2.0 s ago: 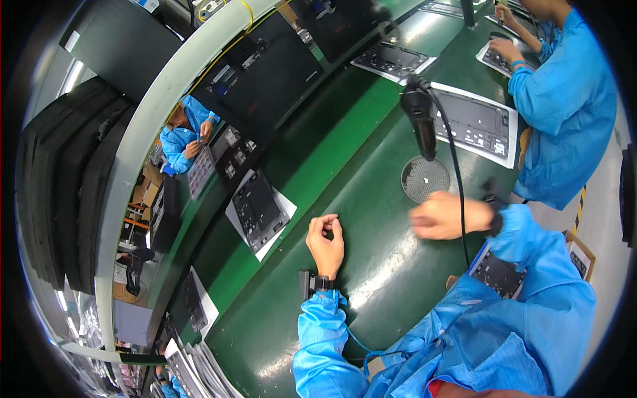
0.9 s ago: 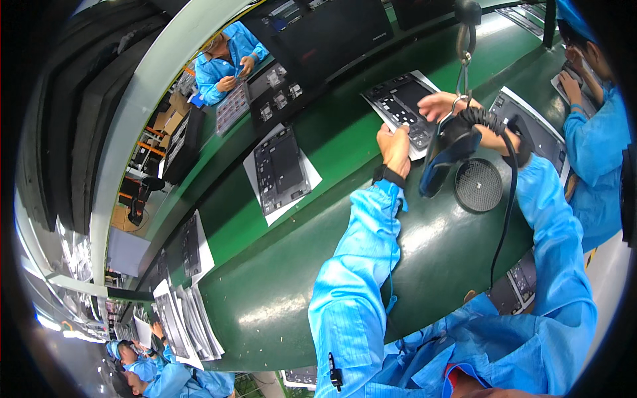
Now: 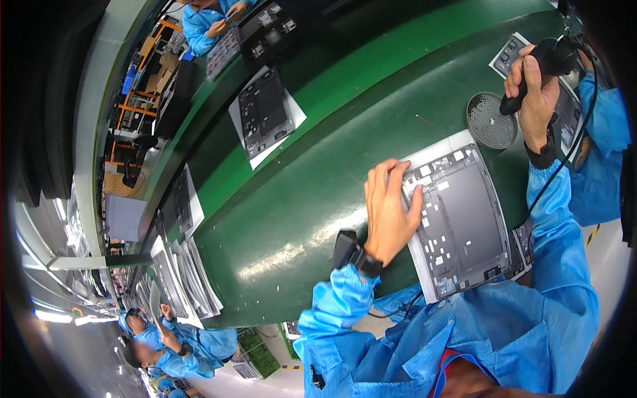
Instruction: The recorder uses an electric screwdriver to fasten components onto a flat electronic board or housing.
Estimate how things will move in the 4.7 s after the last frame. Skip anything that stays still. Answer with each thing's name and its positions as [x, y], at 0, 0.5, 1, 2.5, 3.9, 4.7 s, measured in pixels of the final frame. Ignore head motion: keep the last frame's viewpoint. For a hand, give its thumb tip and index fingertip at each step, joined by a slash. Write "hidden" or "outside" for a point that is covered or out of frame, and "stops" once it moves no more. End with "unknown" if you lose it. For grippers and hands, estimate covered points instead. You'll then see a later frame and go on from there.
black electric screwdriver: [538, 70] [548, 77] [541, 75] [471, 111] [464, 116] [461, 116]
dark tablet housing on white sheet: [458, 219] [470, 200] [469, 197] [439, 215] hidden [432, 218]
left hand: [415, 190]/[405, 167] [427, 179]/[425, 165] [427, 178]/[426, 163] [431, 174]/[425, 163] unknown
right hand: [530, 61]/[520, 51] [539, 67]/[525, 62] [531, 63]/[517, 62] [453, 116]/[440, 106] [443, 128]/[434, 112] [441, 127]/[434, 114]

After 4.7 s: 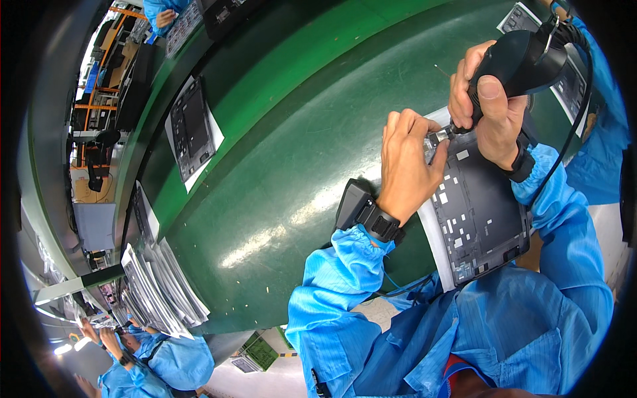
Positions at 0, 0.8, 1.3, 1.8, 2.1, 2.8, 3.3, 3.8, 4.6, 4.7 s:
black electric screwdriver: [509, 73] [544, 57] [563, 50] [560, 49] [558, 48] [501, 71] [489, 72] [487, 76] [487, 85] [484, 84]
dark tablet housing on white sheet: [476, 203] [489, 191] [510, 180] [508, 177] [507, 179] [481, 214] [467, 219] [463, 223] [470, 230] [473, 230]
left hand: [442, 143]/[436, 131] [438, 151]/[440, 137] [430, 158]/[443, 142] [432, 156]/[442, 142] [433, 156]/[443, 143] [436, 151]/[421, 138] stops
right hand: [489, 83]/[464, 68] [542, 45]/[510, 25] [555, 34]/[540, 28] unknown

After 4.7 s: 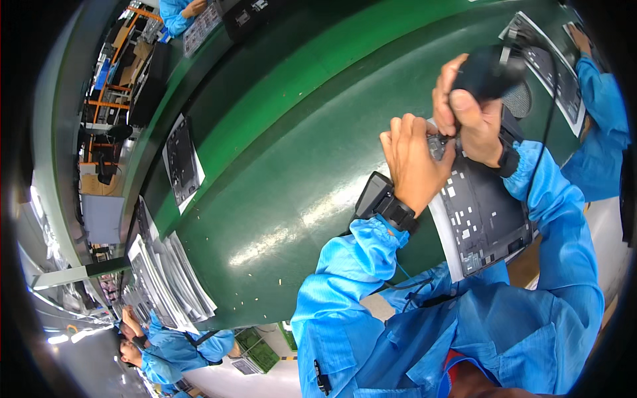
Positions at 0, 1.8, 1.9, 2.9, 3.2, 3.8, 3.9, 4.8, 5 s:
black electric screwdriver: [486, 80] [494, 66] [494, 66] [557, 58] [555, 69] [548, 62] [549, 61] [494, 66] [495, 64]
dark tablet housing on white sheet: [482, 202] [262, 71] stops
dark tablet housing on white sheet: hidden outside outside [470, 174] [468, 180] [468, 176] [469, 177] [469, 184] [469, 186]
left hand: [446, 143]/[432, 132] [380, 1]/[387, 12] outside/[401, 11] [433, 179]/[411, 148] [425, 137]/[418, 119] [426, 135]/[423, 120] [428, 136]/[425, 121] unknown
right hand: [453, 90]/[441, 83] [431, 3]/outside [426, 6]/[423, 2] [561, 45]/[549, 35] [553, 48]/[544, 45] [542, 40]/[531, 46] [541, 40]/[530, 44] [464, 54]/[451, 53] [462, 54]/[451, 55]

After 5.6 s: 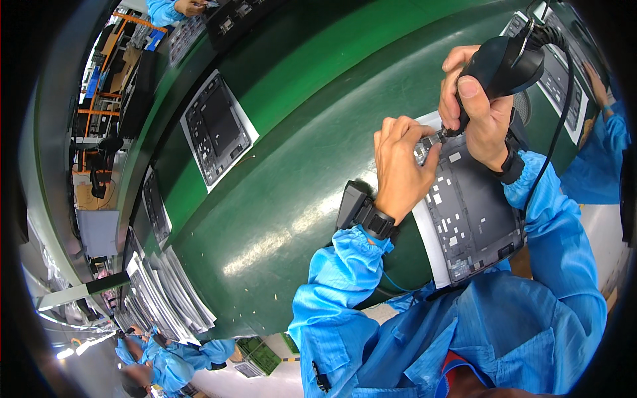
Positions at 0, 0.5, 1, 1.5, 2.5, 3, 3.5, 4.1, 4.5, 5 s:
black electric screwdriver: [498, 75] [497, 77] [554, 66] [561, 76] [565, 73] [484, 70] [484, 70] [481, 73] stops
dark tablet housing on white sheet: [471, 202] [471, 201] [478, 189] [483, 184] [474, 191] [466, 207] stops
left hand: [436, 147]/[432, 134] [437, 147]/[433, 133] [426, 152]/[425, 137] [427, 152]/[426, 138] [429, 151]/[426, 137] [435, 148]/[419, 136] stops
right hand: [458, 73]/[455, 88] [456, 82]/[448, 77] [529, 50]/[518, 61] [551, 58]/[540, 55] [564, 58]/[541, 40] [447, 75]/[431, 71] [446, 75]/[431, 74] [436, 82]/[426, 77] [434, 89]/[429, 84] [433, 91]/[426, 82]

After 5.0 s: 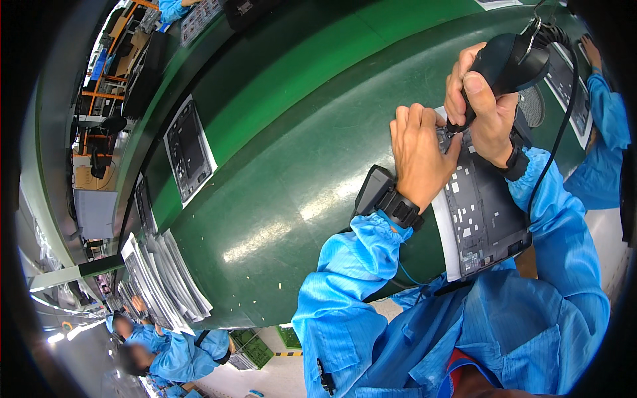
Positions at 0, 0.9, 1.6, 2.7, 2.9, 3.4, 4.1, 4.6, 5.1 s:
black electric screwdriver: [502, 72] [572, 29] [572, 29] [595, 81] [575, 61] [576, 74] [580, 77] [580, 76] [548, 71]
dark tablet housing on white sheet: [483, 199] [505, 200] [317, 68] [242, 90] stops
dark tablet housing on white sheet: hidden outside outside [443, 103] [478, 173] [511, 181] [508, 174] [509, 175] [507, 186]
left hand: [454, 138]/[441, 124] [405, 123]/[400, 116] [257, 65]/[252, 63] [421, 129]/[406, 106] [456, 209]/[435, 180] [455, 135]/[450, 117] [450, 136]/[448, 123] [450, 136]/[448, 123] [458, 134]/[454, 121]
right hand: [465, 74]/[456, 69] [511, 170]/[520, 155] outside unknown

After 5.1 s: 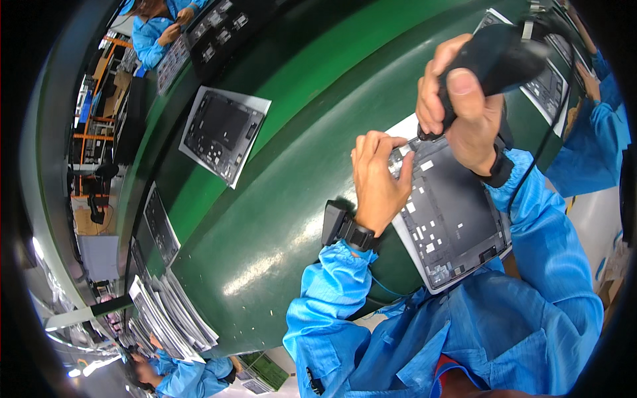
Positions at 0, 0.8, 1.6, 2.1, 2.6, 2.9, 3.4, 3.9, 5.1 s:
black electric screwdriver: [488, 72] [459, 78] [448, 87] [534, 59] [529, 56] [529, 57] [477, 74] [446, 78] [441, 88]
dark tablet housing on white sheet: [450, 209] [444, 212] [443, 220] [446, 206] [445, 205] [444, 206] [443, 214] [440, 216] [439, 222]
left hand: [408, 156]/[401, 144] [407, 158]/[401, 146] [403, 162]/[396, 148] [395, 163]/[392, 152] [395, 164]/[392, 152] [397, 164]/[392, 152] stops
right hand: [460, 70]/[438, 60] [408, 92]/[402, 86] [393, 106]/[396, 113] [523, 39]/[510, 42] [515, 39]/[504, 41] [513, 40]/[502, 40] [444, 75]/[420, 65] [386, 102]/[377, 94] [367, 119]/[375, 132]

